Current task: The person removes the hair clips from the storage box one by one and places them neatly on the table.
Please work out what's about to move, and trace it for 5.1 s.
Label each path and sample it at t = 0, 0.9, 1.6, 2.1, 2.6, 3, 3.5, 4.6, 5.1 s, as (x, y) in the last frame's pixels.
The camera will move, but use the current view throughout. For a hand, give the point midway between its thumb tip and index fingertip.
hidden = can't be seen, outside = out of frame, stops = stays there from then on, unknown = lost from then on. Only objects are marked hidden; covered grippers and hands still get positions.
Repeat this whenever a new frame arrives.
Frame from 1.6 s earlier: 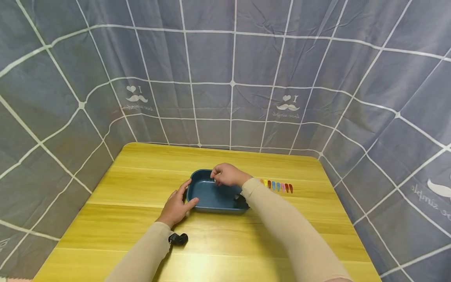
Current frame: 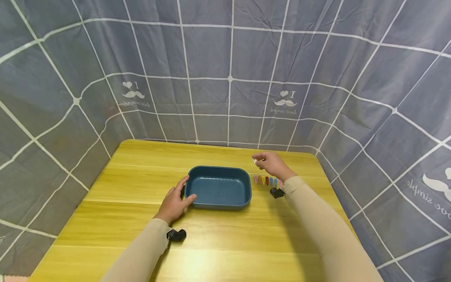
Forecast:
white hair clip: (254, 161) (290, 169) (294, 179) stops
right hand: (252, 160) (288, 169) (293, 180) (292, 182) stops

